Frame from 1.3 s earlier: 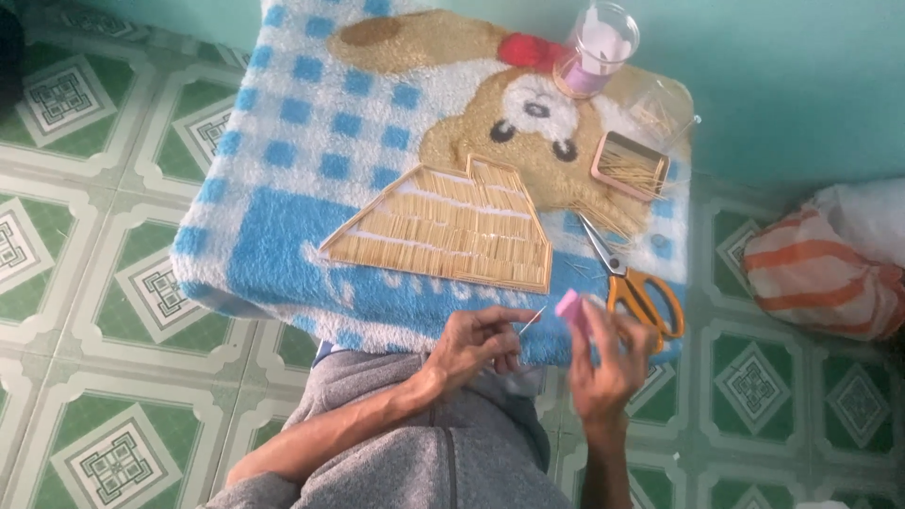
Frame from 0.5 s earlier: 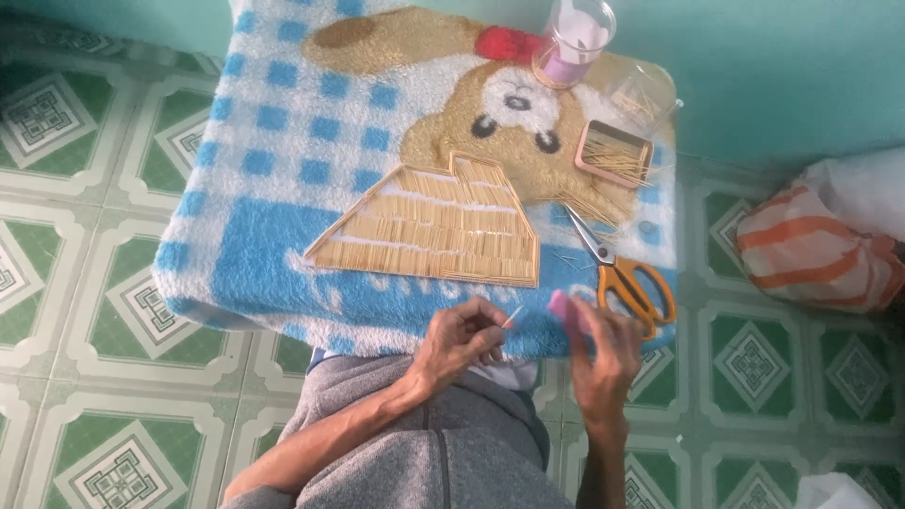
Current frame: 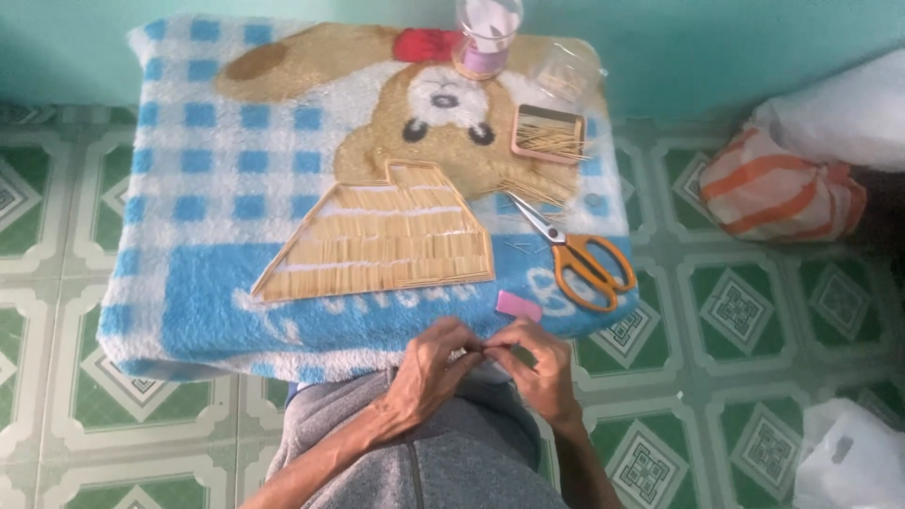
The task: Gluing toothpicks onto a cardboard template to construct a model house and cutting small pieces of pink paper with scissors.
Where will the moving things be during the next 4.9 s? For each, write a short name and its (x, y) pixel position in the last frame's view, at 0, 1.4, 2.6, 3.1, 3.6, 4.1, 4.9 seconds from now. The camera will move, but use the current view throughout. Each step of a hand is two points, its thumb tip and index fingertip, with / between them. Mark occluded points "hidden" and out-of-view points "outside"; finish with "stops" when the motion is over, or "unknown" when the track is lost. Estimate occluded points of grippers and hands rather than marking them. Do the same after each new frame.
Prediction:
wooden toothpick: (478, 351) (406, 289) (410, 285) (409, 285) hidden hidden hidden
left hand: (480, 354)/(478, 353) (374, 282)/(377, 279) (398, 285)/(396, 281) (399, 286)/(397, 281) (399, 285)/(395, 278) (400, 281)/(395, 274) (393, 284)/(391, 277)
right hand: (485, 351)/(488, 347) (434, 284)/(434, 288) (420, 280)/(418, 281) (418, 281)/(418, 277) (489, 263)/(491, 261) (538, 238)/(540, 241) (480, 185)/(482, 186)

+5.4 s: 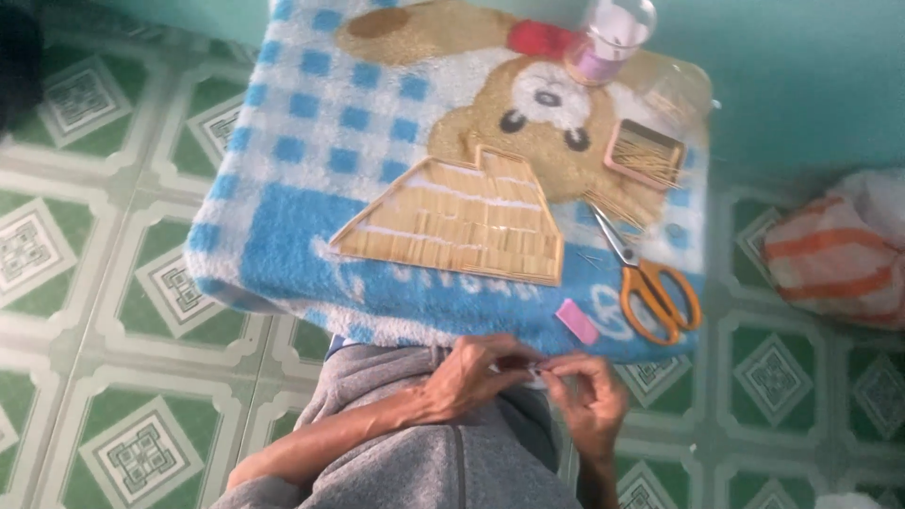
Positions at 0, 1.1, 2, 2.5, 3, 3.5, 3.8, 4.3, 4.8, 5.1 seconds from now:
small pink rectangular piece: (575, 321) (575, 321) (575, 321) (575, 321) (575, 321) (582, 328) (574, 316) (549, 325) (540, 340) (519, 330)
orange-handled scissors: (638, 269) (660, 274) (561, 376) (560, 380) (637, 274) stops
wooden toothpick: (534, 369) (542, 331) (528, 343) (533, 344) (545, 336) (541, 328) (535, 333) (529, 324) (523, 319) (521, 318)
left hand: (533, 377)/(544, 359) (549, 350)/(552, 326) (523, 341)/(529, 339) (531, 346)/(537, 342) (541, 347)/(552, 331) (547, 353)/(549, 333) (535, 361)/(537, 340) (523, 344)/(533, 328) (517, 334)/(527, 319) (513, 339)/(522, 326)
right hand: (544, 374)/(556, 373) (657, 321)/(674, 298) (531, 408)/(576, 365) (528, 419)/(568, 372) (637, 304)/(665, 297) (588, 342)/(596, 323) (587, 328)/(581, 317) (560, 323)/(577, 311) (546, 345)/(558, 332) (535, 343)/(540, 322)

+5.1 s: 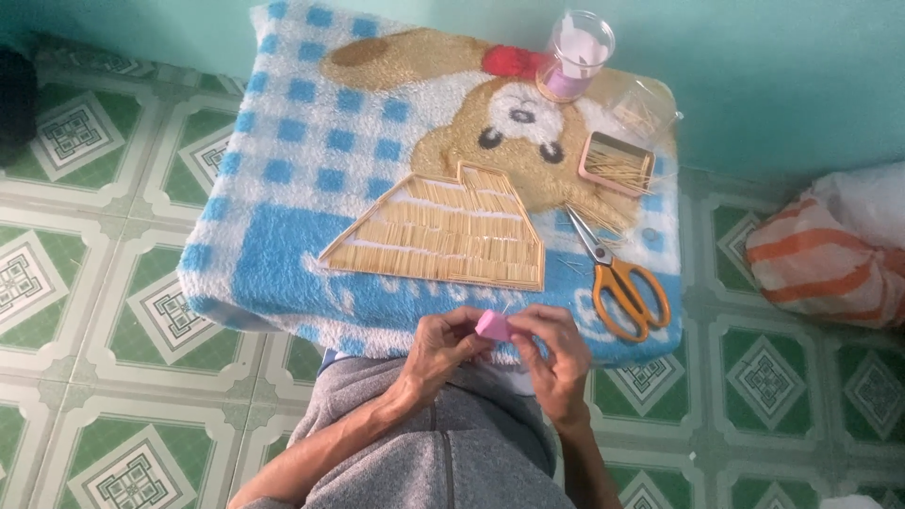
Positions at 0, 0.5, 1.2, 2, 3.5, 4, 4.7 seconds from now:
small pink rectangular piece: (495, 327) (541, 299) (543, 310) (554, 310) stops
wooden toothpick: (498, 317) (494, 316) (476, 322) (499, 282) (465, 276) stops
left hand: (491, 337)/(500, 324) (486, 335)/(496, 323) (459, 322)/(462, 323) (479, 291)/(484, 283) (452, 272)/(453, 271) stops
right hand: (513, 340)/(516, 319) (539, 315)/(552, 301) (548, 323)/(557, 299) (533, 288)/(536, 288) (479, 276)/(478, 274) stops

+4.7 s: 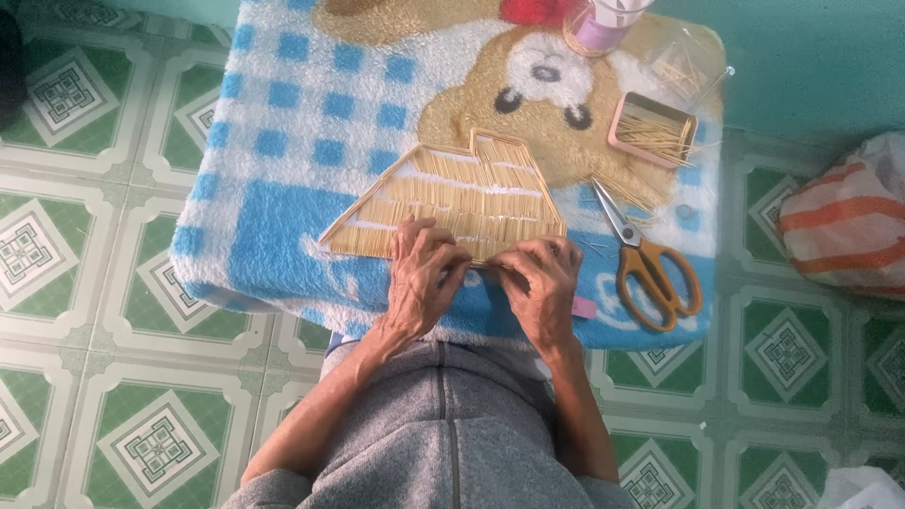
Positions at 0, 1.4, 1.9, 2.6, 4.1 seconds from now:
wooden toothpick: hidden hidden (607, 182) (526, 332) (550, 312)
left hand: (466, 261)/(465, 260) (464, 254)/(460, 255) (463, 257)/(460, 256) (522, 340)/(527, 331) (546, 331)/(548, 326)
right hand: (490, 261)/(491, 262) (615, 207)/(621, 211) (620, 180)/(620, 185) (586, 314)/(598, 295) (654, 304)/(671, 288)

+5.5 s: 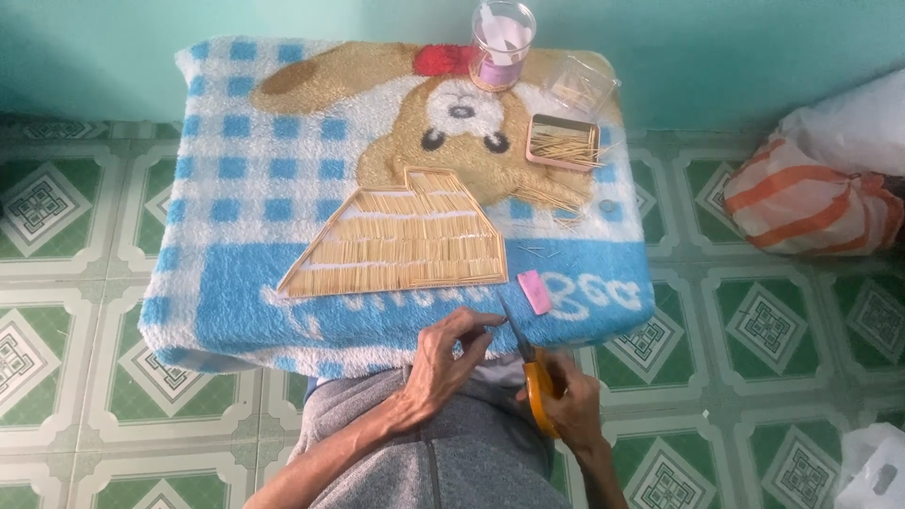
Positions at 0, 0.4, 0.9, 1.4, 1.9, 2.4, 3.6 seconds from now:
orange-handled scissors: (532, 362) (578, 245) stops
wooden toothpick: (501, 322) (395, 291) (444, 336) (451, 321) (451, 281) (424, 283) (421, 282)
left hand: (487, 333)/(496, 318) (397, 292)/(399, 289) (432, 339)/(436, 338) (439, 321)/(440, 321) (417, 280)/(418, 278) (413, 291)/(408, 274) (414, 283)/(409, 277)
right hand: (522, 385)/(537, 354) (581, 275)/(604, 262) (449, 338)/(446, 336) (464, 315)/(462, 318) (486, 274)/(488, 276) (438, 278)/(437, 277) (421, 282)/(429, 274)

